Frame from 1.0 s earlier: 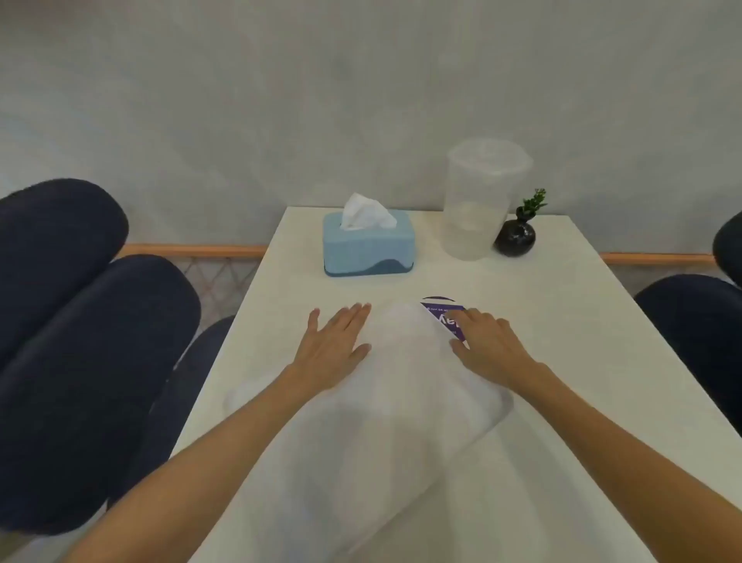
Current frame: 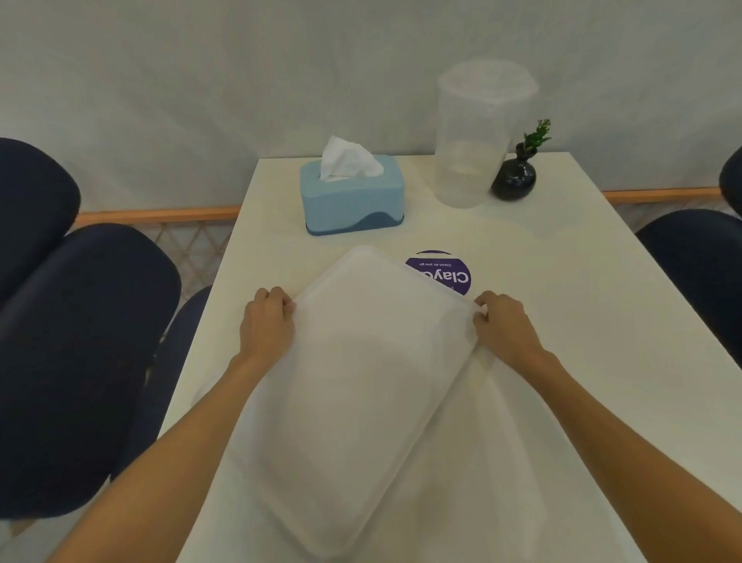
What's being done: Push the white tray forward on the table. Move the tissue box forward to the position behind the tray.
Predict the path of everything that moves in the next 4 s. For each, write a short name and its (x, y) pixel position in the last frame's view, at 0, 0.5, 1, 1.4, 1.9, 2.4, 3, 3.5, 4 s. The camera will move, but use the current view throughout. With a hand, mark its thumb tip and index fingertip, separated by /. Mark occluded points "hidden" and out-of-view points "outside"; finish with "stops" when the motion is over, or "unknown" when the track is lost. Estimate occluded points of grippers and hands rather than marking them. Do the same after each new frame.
white tray: (354, 389) (346, 362) (309, 348) (307, 350) (329, 353) stops
blue tissue box: (352, 195) (352, 195) (352, 195) (352, 195) (352, 195) (345, 191) (330, 187) (295, 168) (294, 161)
left hand: (286, 303)/(285, 307) (260, 309)/(263, 310) (207, 326)/(208, 325) (208, 321)/(209, 321) (223, 278)/(224, 273) (296, 200)/(289, 192) (294, 176)/(293, 178) (264, 156)/(267, 159) (262, 149)/(264, 153)
right hand: (484, 311)/(480, 304) (444, 331)/(441, 324) (391, 305)/(390, 302) (391, 306)/(392, 303) (388, 257)/(395, 238) (386, 182)/(406, 176) (363, 177)/(378, 182) (321, 156)/(341, 147) (319, 151)/(338, 141)

